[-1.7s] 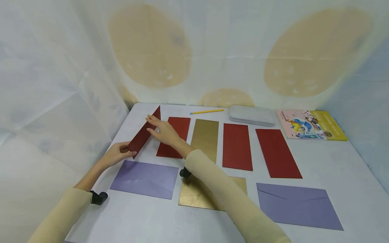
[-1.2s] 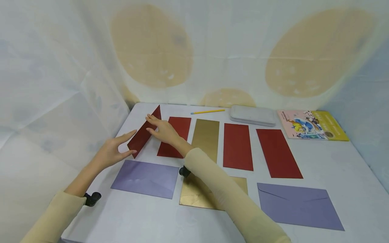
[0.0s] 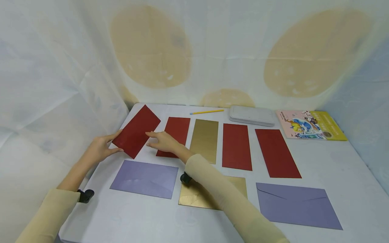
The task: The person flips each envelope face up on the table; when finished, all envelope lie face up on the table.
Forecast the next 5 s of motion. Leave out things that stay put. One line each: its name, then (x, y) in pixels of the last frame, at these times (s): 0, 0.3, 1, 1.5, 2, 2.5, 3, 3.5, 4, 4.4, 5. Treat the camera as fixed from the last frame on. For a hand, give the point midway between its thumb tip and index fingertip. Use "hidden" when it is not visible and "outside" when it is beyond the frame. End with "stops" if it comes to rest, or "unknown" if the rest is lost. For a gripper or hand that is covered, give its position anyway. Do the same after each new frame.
left hand: (123, 141) (125, 142) (128, 148) (132, 151) (132, 150) (144, 149) (164, 152) (168, 149) stops
right hand: (148, 139) (147, 145) (148, 148) (149, 149) (150, 147) (167, 136) (180, 128) (189, 122) (190, 122) (189, 122) (191, 116)

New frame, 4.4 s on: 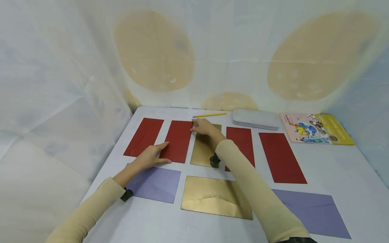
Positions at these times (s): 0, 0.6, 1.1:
right hand: (192, 124) (194, 119) (193, 112)

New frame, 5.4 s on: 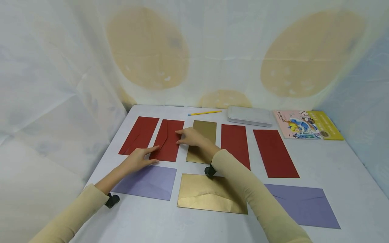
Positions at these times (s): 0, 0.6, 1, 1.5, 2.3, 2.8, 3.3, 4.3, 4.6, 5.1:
left hand: (160, 155) (178, 153) (189, 156) (194, 154) (195, 153) (194, 154) (195, 154) (200, 158) (199, 158) (198, 149)
right hand: (177, 137) (193, 129) (203, 127) (212, 125) (215, 124) (216, 120) (215, 114) (211, 111) stops

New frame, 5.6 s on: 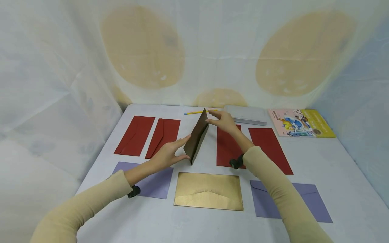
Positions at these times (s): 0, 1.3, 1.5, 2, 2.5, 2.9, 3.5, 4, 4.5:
left hand: (191, 147) (183, 149) (184, 152) (185, 154) (189, 158) (188, 158) (202, 156) (216, 157) (222, 156)
right hand: (208, 116) (206, 129) (206, 129) (207, 131) (204, 136) (203, 135) (215, 132) (230, 128) (240, 127)

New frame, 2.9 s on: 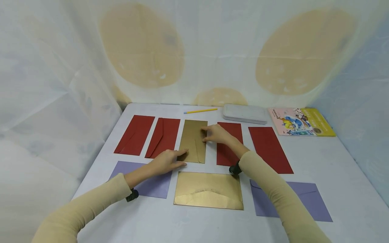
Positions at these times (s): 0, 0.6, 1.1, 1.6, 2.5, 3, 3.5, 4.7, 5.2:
left hand: (188, 157) (202, 156) (216, 156) (222, 155) (222, 155) (223, 157) (226, 157) (230, 158) (229, 149)
right hand: (203, 135) (215, 131) (230, 127) (240, 126) (238, 126) (241, 121) (243, 116) (244, 115) (236, 113)

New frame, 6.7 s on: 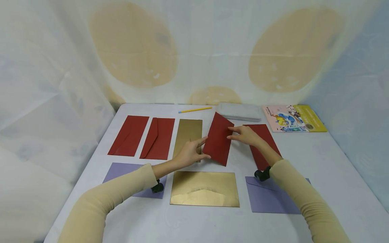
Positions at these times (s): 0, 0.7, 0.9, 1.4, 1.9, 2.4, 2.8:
left hand: (210, 147) (211, 153) (210, 154) (215, 159) (220, 158) (243, 160) (258, 162)
right hand: (229, 132) (230, 133) (230, 133) (230, 137) (235, 135) (256, 131) (265, 125)

